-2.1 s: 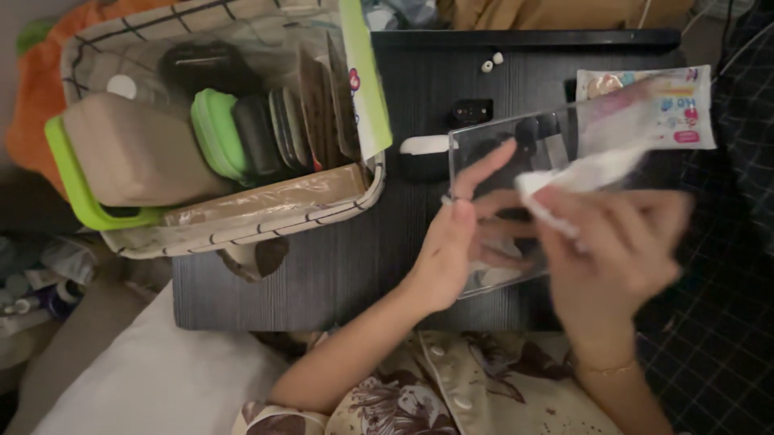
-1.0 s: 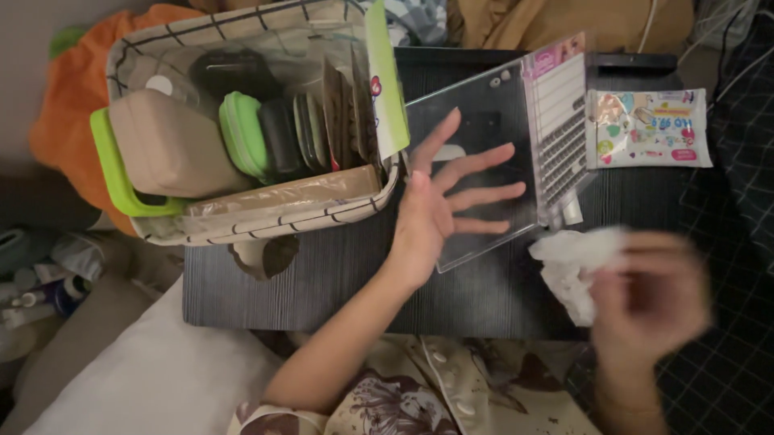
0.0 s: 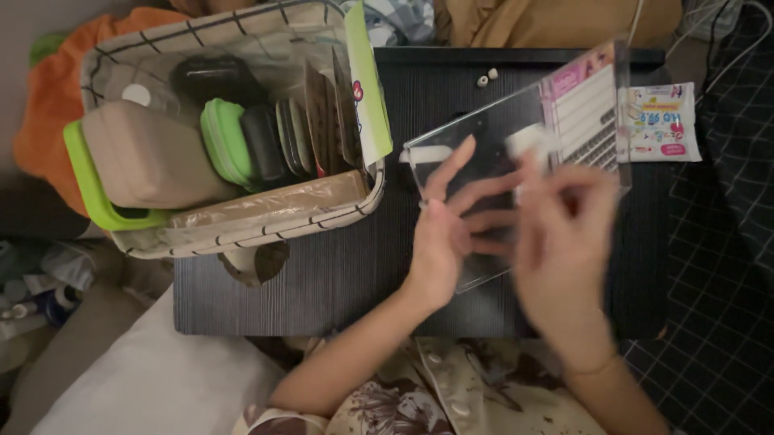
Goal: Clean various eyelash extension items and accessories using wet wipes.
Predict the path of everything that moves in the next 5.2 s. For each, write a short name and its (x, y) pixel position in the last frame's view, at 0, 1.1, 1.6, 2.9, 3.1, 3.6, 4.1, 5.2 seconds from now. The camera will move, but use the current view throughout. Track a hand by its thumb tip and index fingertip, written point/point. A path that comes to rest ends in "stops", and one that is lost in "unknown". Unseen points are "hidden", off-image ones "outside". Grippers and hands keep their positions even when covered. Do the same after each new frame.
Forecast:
clear plastic eyelash case: (530, 160) (546, 181) (520, 169) (526, 168) (533, 164) (541, 170) (542, 156) (532, 173)
crumpled white wet wipe: (528, 147) (452, 156) (450, 242) (438, 238) (473, 156) (445, 163) (473, 236) (447, 125)
left hand: (426, 198)/(462, 145) (456, 208)/(465, 159) (410, 168)/(450, 132) (413, 138)/(458, 114) (411, 133)/(460, 109) (411, 145)/(457, 147) (411, 132)/(448, 102) (427, 155)/(446, 139)
right hand: (516, 209)/(514, 183) (488, 203)/(463, 158) (490, 258)/(468, 242) (466, 250)/(465, 241) (505, 181)/(499, 173) (456, 211)/(442, 179) (509, 262)/(474, 240) (456, 170)/(450, 118)

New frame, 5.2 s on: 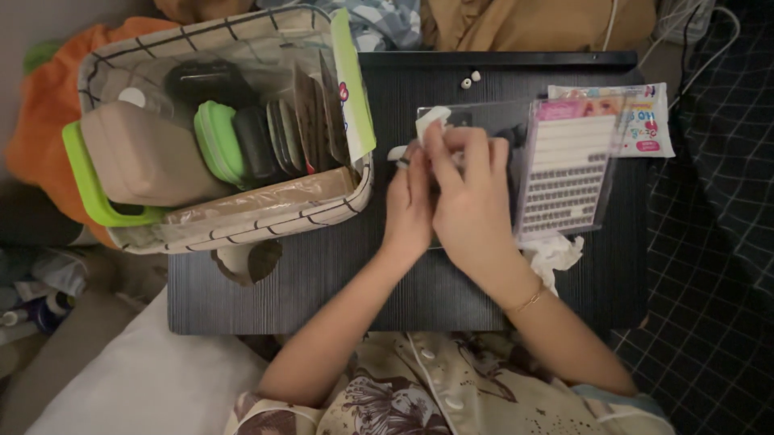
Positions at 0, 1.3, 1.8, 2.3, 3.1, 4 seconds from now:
clear plastic eyelash case: (520, 172) (483, 143) (500, 158) (501, 166) (518, 171) (513, 183)
stained white wet wipe: (551, 256) (538, 263) (549, 251) (465, 160) (418, 144) (485, 161)
crumpled white wet wipe: (433, 123) (443, 279) stops
left hand: (417, 155)/(436, 139) (386, 135)/(406, 99) (399, 147)/(422, 115) (408, 162)/(429, 130) (416, 171)/(436, 144) (416, 154)/(443, 132)
right hand: (446, 169)/(439, 118) (514, 279)/(522, 241) (554, 231)/(591, 195) (478, 186)/(483, 150) (438, 172)/(428, 144) (515, 164)/(522, 147)

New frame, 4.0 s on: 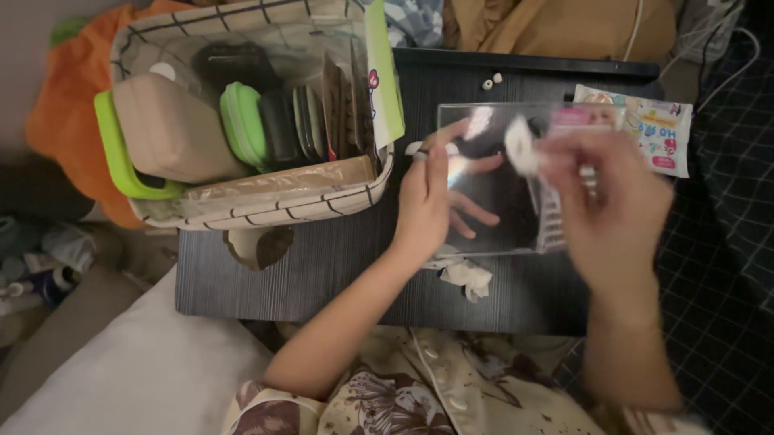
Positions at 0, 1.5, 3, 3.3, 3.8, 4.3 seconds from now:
clear plastic eyelash case: (532, 179) (520, 171) (536, 150) (538, 146) (525, 146) (534, 156)
stained white wet wipe: (522, 147) (483, 188) (512, 222) (476, 234) (535, 188) (535, 138)
left hand: (437, 144)/(463, 125) (419, 132)/(452, 128) (431, 128)/(462, 115) (431, 132)/(461, 115) (419, 137)/(452, 117) (449, 150)/(470, 123)
right hand: (539, 159)/(548, 141) (512, 200)/(493, 189) (538, 240)/(512, 219) (499, 251)/(475, 231) (532, 196)/(523, 178) (539, 123)/(543, 103)

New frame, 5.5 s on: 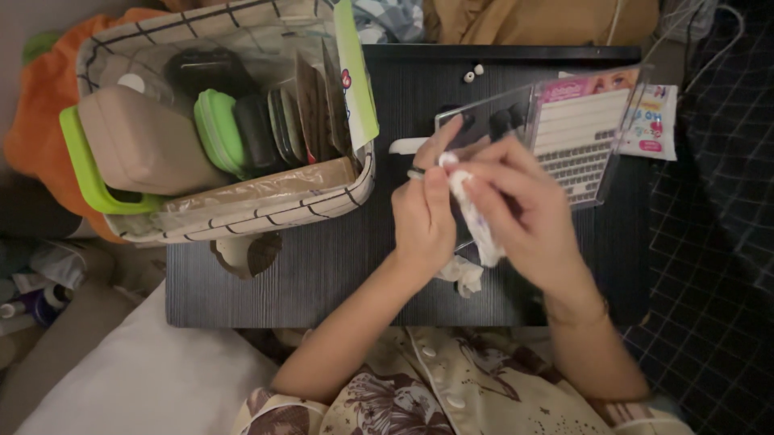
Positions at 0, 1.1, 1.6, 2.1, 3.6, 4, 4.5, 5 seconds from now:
clear plastic eyelash case: (532, 151) (514, 156) (513, 155) (519, 159) (499, 206) (494, 219) (568, 262) (668, 175)
stained white wet wipe: (474, 215) (518, 131) (624, 212) (638, 240) (558, 193) (527, 169) (639, 217) (655, 270)
left hand: (435, 163)/(453, 126) (430, 146)/(443, 115) (413, 147)/(433, 117) (408, 158)/(427, 100) (469, 199)/(504, 166) (477, 208)/(515, 193) (571, 303)/(574, 210) (646, 252)/(638, 177)
right hand: (470, 185)/(455, 167) (539, 149)/(523, 128) (641, 165)/(622, 158) (630, 194)/(616, 186) (558, 194)/(567, 172) (523, 162)/(536, 150) (725, 181)/(655, 190) (695, 217)/(699, 194)

